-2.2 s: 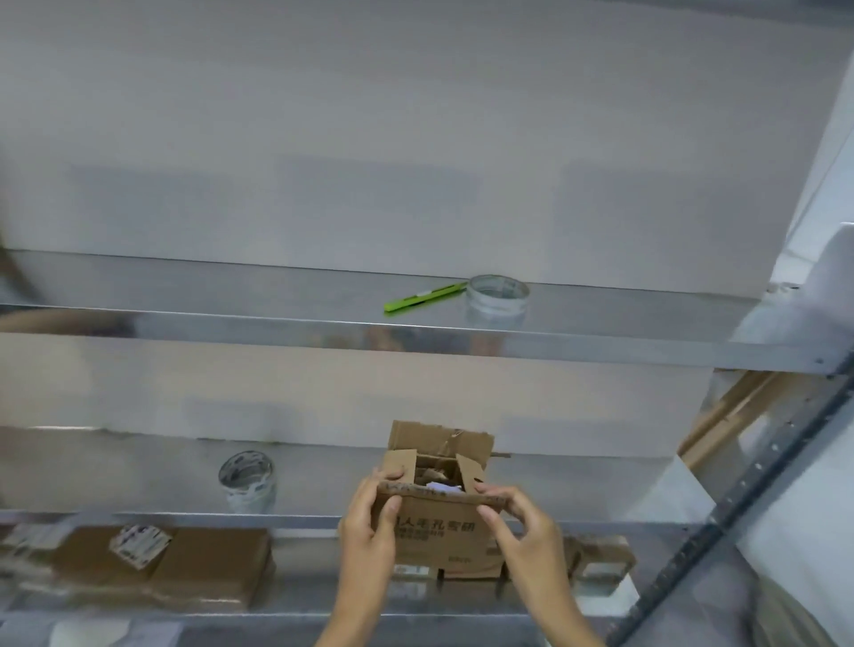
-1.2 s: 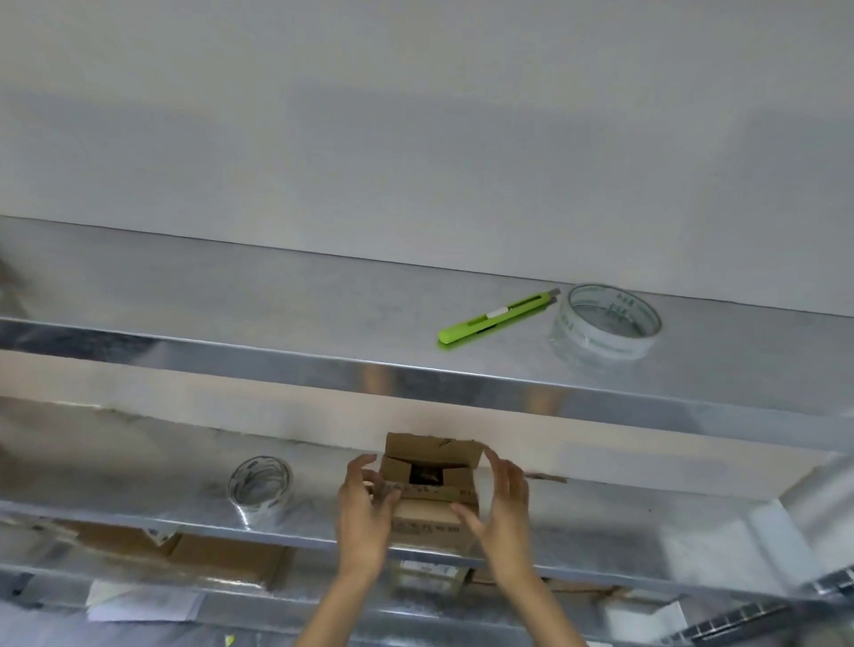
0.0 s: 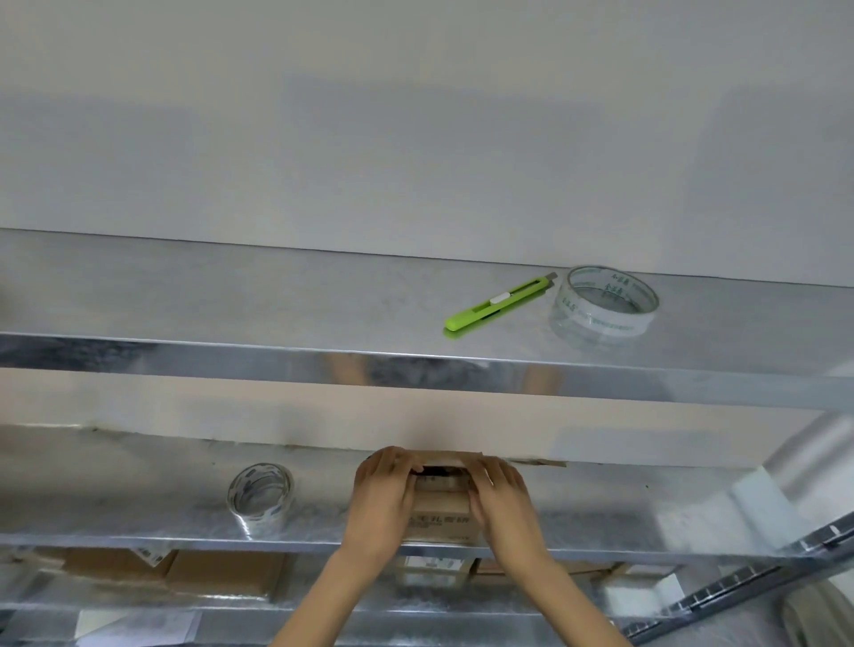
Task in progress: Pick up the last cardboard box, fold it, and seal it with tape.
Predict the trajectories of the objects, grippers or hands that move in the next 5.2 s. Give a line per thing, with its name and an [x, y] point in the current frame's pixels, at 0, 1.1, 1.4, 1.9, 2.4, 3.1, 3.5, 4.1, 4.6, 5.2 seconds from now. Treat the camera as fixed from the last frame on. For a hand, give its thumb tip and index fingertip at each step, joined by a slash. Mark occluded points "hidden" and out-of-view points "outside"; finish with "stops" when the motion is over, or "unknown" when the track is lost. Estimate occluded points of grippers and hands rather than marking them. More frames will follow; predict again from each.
brown cardboard box with printed Chinese text: [439, 499] [460, 507] [449, 508] [434, 508] [434, 508] [432, 494] stops
roll of clear tape: [607, 302] [598, 304] [614, 426] [492, 501] [500, 484] [523, 508] [524, 495] [517, 485] [514, 490] [516, 499]
left hand: [406, 481]/[419, 476] [444, 452]/[461, 451] [418, 461]/[437, 457] [468, 492]/[467, 485] [409, 459]/[410, 470] [381, 462]/[394, 468] [381, 466]/[392, 474] [386, 473]/[382, 475] [389, 469]/[369, 471] [356, 484]/[363, 474]
right hand: [469, 503]/[461, 466] [586, 309]/[578, 314] [584, 443]/[579, 443] [459, 494]/[465, 498] [453, 471]/[472, 466] [464, 480]/[461, 457] [472, 459]/[479, 473] [470, 464]/[491, 473] [471, 464]/[496, 474] [471, 466]/[487, 478]

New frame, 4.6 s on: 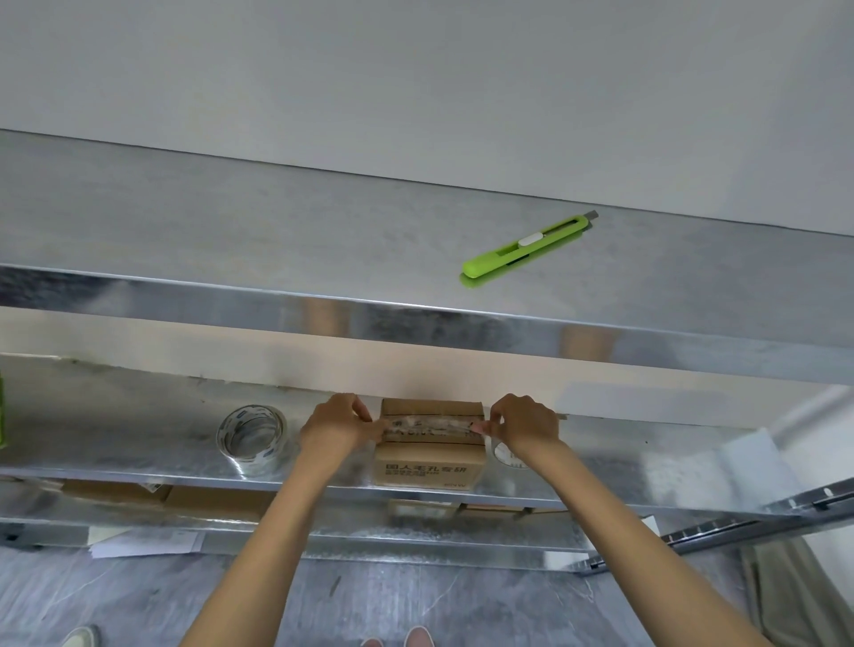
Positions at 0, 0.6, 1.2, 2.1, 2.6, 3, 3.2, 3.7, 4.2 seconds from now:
brown cardboard box with printed Chinese text: [430, 446] [430, 444] [443, 446] [467, 447] [445, 445] stops
roll of clear tape: [515, 444] [516, 453] [511, 450] [524, 412] [519, 427] [512, 432] [510, 433] [513, 429] [456, 403]
left hand: [386, 419]/[365, 420] [351, 431]/[358, 421] [453, 433]/[415, 380] [474, 467]/[442, 398] [447, 468]/[417, 403] [435, 397]/[418, 392] [410, 394]/[417, 388] [482, 460]/[487, 402] [444, 456]/[430, 389]
right hand: [472, 416]/[497, 427] [472, 418]/[487, 430] [470, 415]/[487, 429] [510, 393]/[545, 426] [486, 413]/[513, 441] [480, 410]/[503, 439] [479, 413]/[500, 442] [484, 412]/[496, 439] [447, 386]/[470, 406]

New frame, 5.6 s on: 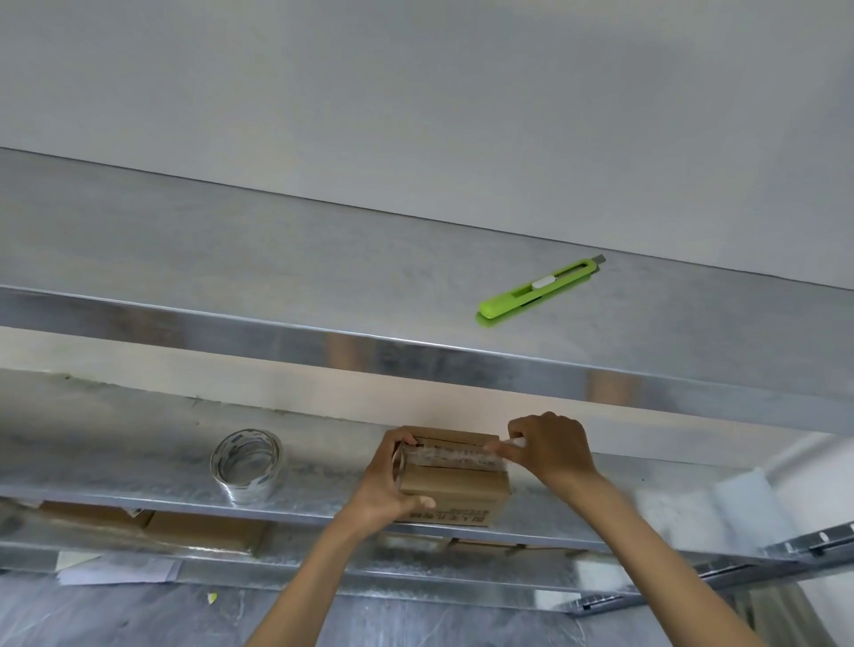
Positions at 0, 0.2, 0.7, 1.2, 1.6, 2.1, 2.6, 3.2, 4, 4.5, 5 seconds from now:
brown cardboard box with printed Chinese text: [451, 478] [450, 478] [452, 475] [453, 476] [452, 475] [443, 461] [464, 476] [463, 477] stops
roll of clear tape: [526, 444] [527, 445] [539, 460] [537, 469] [527, 475] [528, 454] [548, 431] [534, 470] [492, 441] [480, 437] [480, 437]
left hand: [441, 503]/[415, 443] [441, 503]/[415, 443] [440, 499]/[416, 441] [517, 521]/[504, 447] [482, 501]/[440, 427] [507, 477]/[502, 408] [465, 492]/[444, 431] [489, 503]/[494, 417] [449, 515]/[422, 439] [438, 454]/[440, 432] [443, 435]/[451, 429]
right hand: [480, 437]/[525, 450] [482, 437]/[533, 448] [505, 440]/[552, 460] [506, 448]/[538, 476] [500, 450]/[531, 481] [528, 434]/[537, 465] [515, 425]/[557, 444] [496, 449]/[517, 474] [478, 453]/[482, 456] [532, 450]/[526, 446] [517, 483]/[509, 473]

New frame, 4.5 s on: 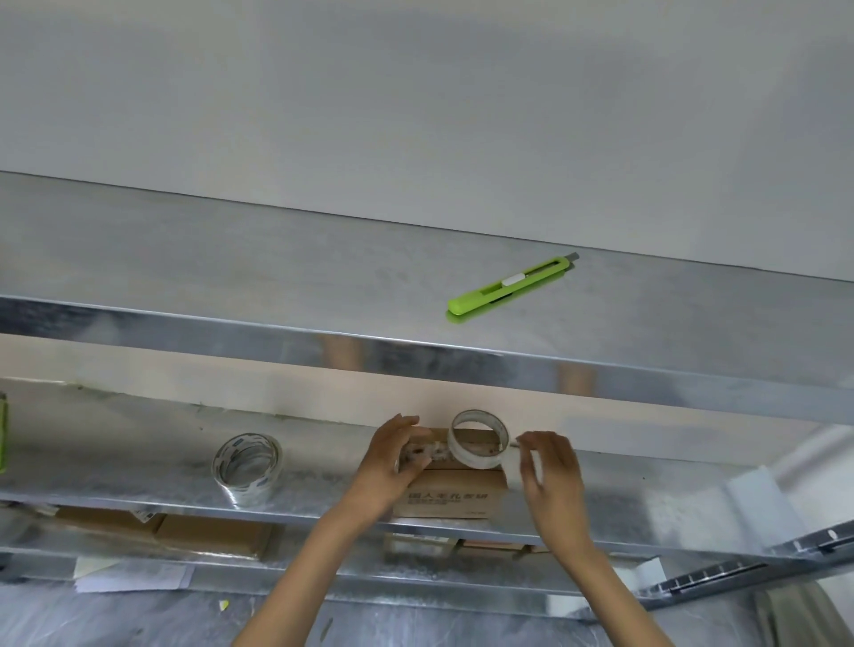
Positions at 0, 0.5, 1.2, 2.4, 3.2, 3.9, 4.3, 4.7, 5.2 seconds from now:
green utility knife: [512, 284] [512, 284] [516, 283] [456, 499] [458, 502] [472, 547] [489, 390] [534, 289] [543, 284]
left hand: [431, 454]/[432, 432] [435, 435]/[444, 429] [416, 445]/[428, 450] [422, 451]/[424, 446] [416, 451]/[424, 451] [414, 450]/[423, 451] [427, 447]/[420, 443] [428, 446]/[419, 447] [416, 445]/[424, 442]
right hand: [521, 448]/[517, 444] [501, 477]/[492, 468] [575, 261]/[562, 246] [437, 462]/[435, 458] [444, 461]/[438, 462] [442, 481]/[435, 453] [577, 337]/[571, 320] [594, 296]/[599, 293] [455, 503]/[440, 495]

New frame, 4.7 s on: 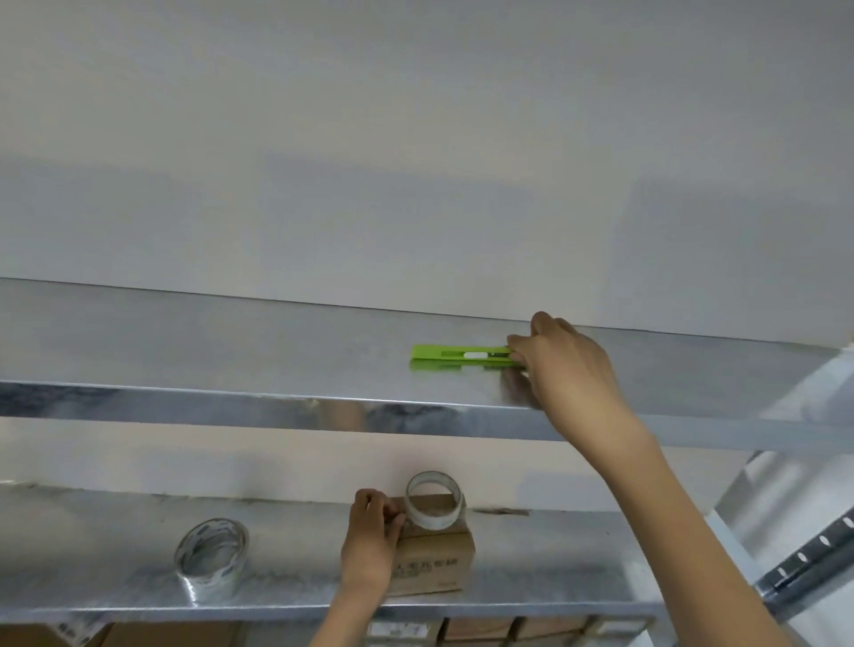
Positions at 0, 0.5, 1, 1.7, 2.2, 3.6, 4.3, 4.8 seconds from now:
brown cardboard box with printed Chinese text: [427, 550] [424, 541] [410, 544] [414, 535] [417, 542] [417, 542] [417, 542] [424, 536]
roll of clear tape: [434, 500] [434, 500] [439, 493] [483, 505] [461, 508] [467, 489] [516, 485] [593, 366]
left hand: [397, 513]/[389, 515] [386, 513]/[394, 509] [377, 518]/[390, 508] [387, 511]/[396, 511] [446, 505]/[442, 494] [410, 470]/[414, 471] [391, 488]/[399, 475] [388, 494]/[388, 500]
right hand: [521, 357]/[525, 355] [416, 543]/[404, 539] [406, 523]/[394, 505] [465, 495]/[465, 505] [446, 509]/[442, 504] [442, 489]/[438, 490] [504, 503]/[488, 463] [579, 359]/[583, 339]

